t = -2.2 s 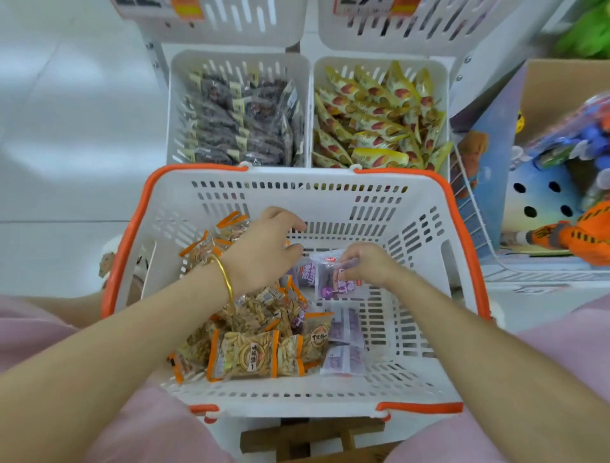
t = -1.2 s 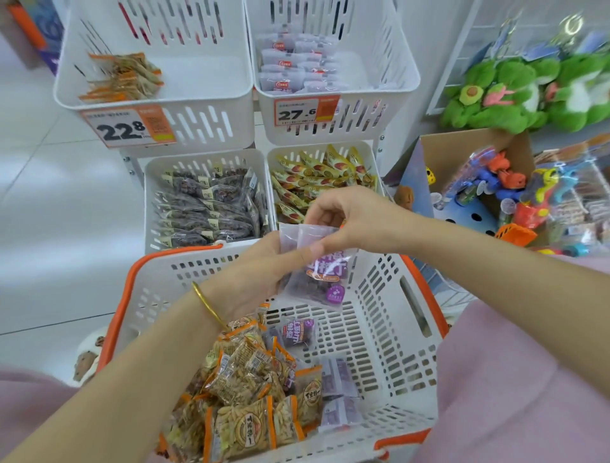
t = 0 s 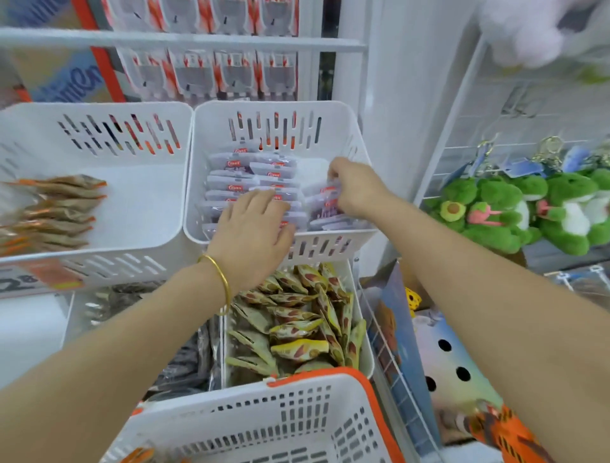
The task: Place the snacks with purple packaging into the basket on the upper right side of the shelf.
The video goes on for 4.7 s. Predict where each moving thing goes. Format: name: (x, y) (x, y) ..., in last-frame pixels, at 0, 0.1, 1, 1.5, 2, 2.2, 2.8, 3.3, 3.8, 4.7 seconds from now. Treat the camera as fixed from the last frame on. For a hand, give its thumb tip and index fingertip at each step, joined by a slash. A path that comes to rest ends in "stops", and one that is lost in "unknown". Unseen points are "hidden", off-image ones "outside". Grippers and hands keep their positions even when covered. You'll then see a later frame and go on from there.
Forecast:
left hand: (292, 219)/(287, 201) (293, 217)/(289, 200) outside outside outside outside outside outside outside/(195, 457) outside/(216, 445)
right hand: (346, 192)/(331, 177) (330, 203)/(322, 193) outside outside outside outside outside outside (264, 458)/(262, 462) (231, 441)/(237, 402)

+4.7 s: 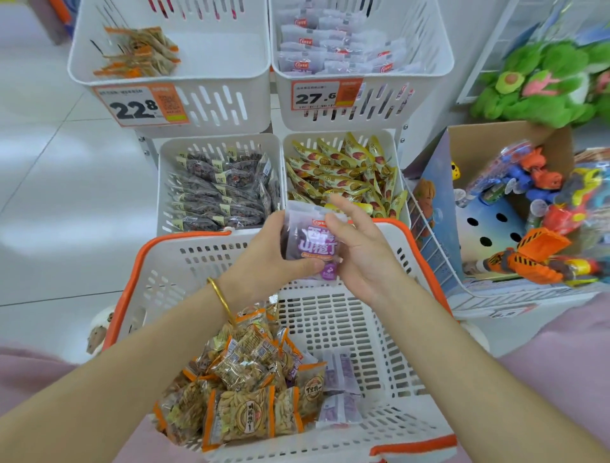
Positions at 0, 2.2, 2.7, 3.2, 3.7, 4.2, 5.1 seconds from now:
purple snack packet: (339, 410) (334, 410) (341, 408) (339, 402) (342, 329) (324, 272) (338, 258)
right hand: (322, 215)/(322, 198) (326, 416)/(325, 353) (322, 417)/(338, 360) (327, 420)/(335, 368) (348, 346)/(320, 320) (350, 217)/(331, 232) (335, 245)/(356, 235)

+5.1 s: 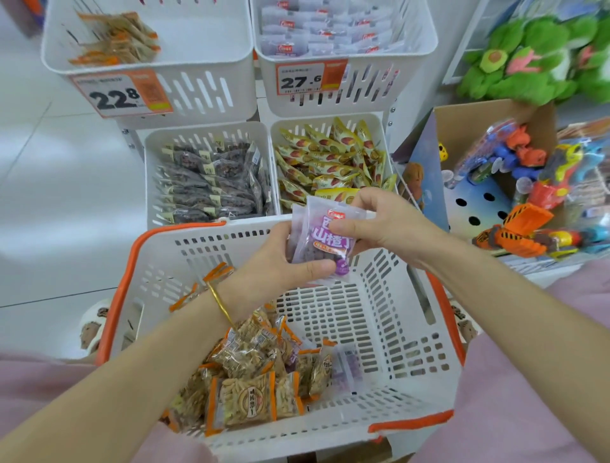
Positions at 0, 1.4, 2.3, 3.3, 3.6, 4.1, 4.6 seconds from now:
purple snack packet: (329, 239) outside hidden hidden hidden hidden hidden
purple snack packet: (344, 368) hidden (338, 362) (285, 277) (273, 280) (272, 242) (291, 244)
purple snack packet: (299, 340) (299, 340) (299, 340) (299, 340) (298, 349) (325, 273) (326, 248)
left hand: (333, 262)/(317, 229) outside (296, 307)/(299, 291) (281, 271)/(281, 271) (266, 271)/(264, 272) (264, 224)/(255, 230) (284, 219)/(294, 234)
right hand: (326, 227)/(347, 217) outside (340, 374)/(336, 332) (312, 302)/(316, 318) (306, 340)/(314, 340) (346, 248)/(348, 250) (329, 210)/(335, 217)

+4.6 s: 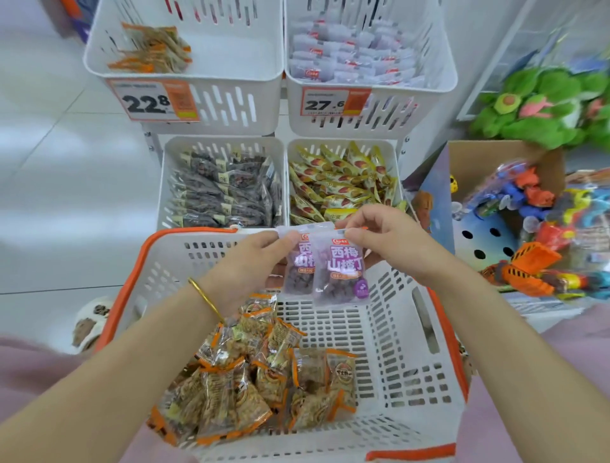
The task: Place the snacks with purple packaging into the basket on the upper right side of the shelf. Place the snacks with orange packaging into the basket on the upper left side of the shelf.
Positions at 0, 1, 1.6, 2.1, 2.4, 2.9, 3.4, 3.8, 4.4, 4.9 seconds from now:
purple snack packet: (303, 260) outside outside (390, 2) (380, 23) outside hidden hidden hidden hidden
purple snack packet: (341, 268) outside outside (396, 1) (384, 24) outside hidden hidden hidden hidden
orange-edged snack packet: hidden hidden hidden hidden hidden hidden (298, 346) (298, 346) (311, 368) (300, 282)
left hand: (298, 234)/(305, 251) (368, 33)/outside (342, 37)/(330, 23) (365, 24)/outside (361, 25)/(356, 1) (365, 11)/outside (263, 323)/(275, 297) (246, 314)/(258, 291) (269, 318)/(274, 301) (290, 313)/(294, 253)
right hand: (343, 231)/(349, 237) outside outside (409, 1)/outside (394, 20)/(387, 12) (424, 7)/outside (332, 318)/(317, 315) (306, 367)/(290, 310) (327, 368)/(320, 359) (299, 306)/(297, 287)

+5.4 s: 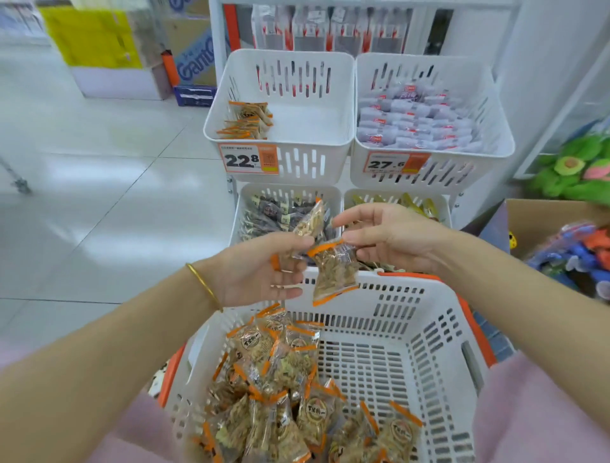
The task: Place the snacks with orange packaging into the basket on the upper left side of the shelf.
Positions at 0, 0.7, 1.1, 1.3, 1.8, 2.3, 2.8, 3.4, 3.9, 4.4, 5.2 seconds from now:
orange-edged snack packet: (335, 271) (352, 190) (315, 232) (328, 241) (359, 229) (343, 251) (304, 161) (261, 144) (256, 146) (272, 146) hidden
orange-edged snack packet: (305, 229) (309, 245) (298, 246) (317, 205) (316, 244) (307, 252) (288, 150) (255, 141) (251, 143) (266, 144) hidden
left hand: (319, 246)/(316, 247) (311, 241)/(324, 243) (311, 220)/(327, 226) (327, 237)/(338, 226) (310, 250)/(305, 225) (301, 219)/(303, 211) (300, 169)/(294, 143) (240, 160)/(227, 128) (244, 159)/(231, 122) (246, 161)/(232, 125) (350, 348)/(355, 313)
right hand: (341, 241)/(333, 225) (377, 196)/(382, 179) (345, 247)/(341, 235) (329, 242)/(339, 220) (355, 234)/(359, 224) (340, 236)/(349, 238) (295, 153)/(296, 142) (263, 144)/(276, 145) (256, 146)/(265, 145) (272, 134)/(270, 147) (381, 350)/(372, 347)

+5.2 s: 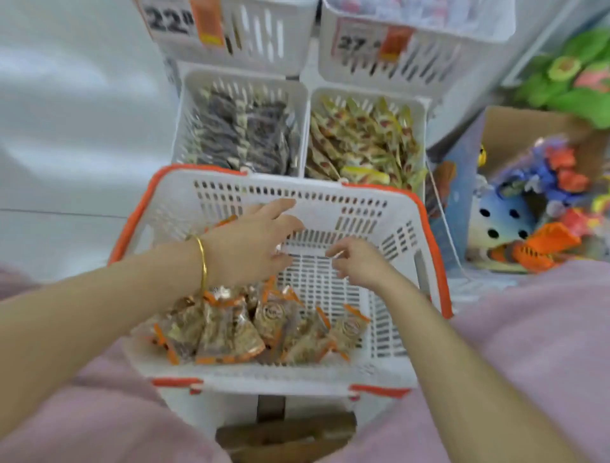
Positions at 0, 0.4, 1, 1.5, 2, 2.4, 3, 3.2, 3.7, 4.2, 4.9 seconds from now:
orange-edged snack packet: (348, 330) (344, 337) (327, 327) (337, 222) (307, 106) (273, 114) (262, 131) (268, 116) (257, 76) outside outside
orange-edged snack packet: hidden hidden hidden (300, 224) (234, 119) (239, 107) (239, 122) (239, 107) (242, 72) outside outside
left hand: (296, 252)/(305, 219) (307, 276)/(319, 251) (300, 270)/(312, 246) (295, 246)/(306, 205) (243, 137)/(240, 120) (240, 119)/(262, 117) (244, 94)/(231, 76) (231, 58)/(247, 89) (259, 104)/(249, 52) outside (177, 51)/(182, 31)
right hand: (332, 258)/(324, 256) (359, 317)/(346, 293) (320, 323)/(324, 324) (328, 205)/(332, 205) (310, 79)/(302, 87) (275, 79)/(267, 80) (259, 101)/(257, 110) (264, 80)/(262, 85) (260, 61)/(270, 24) outside outside

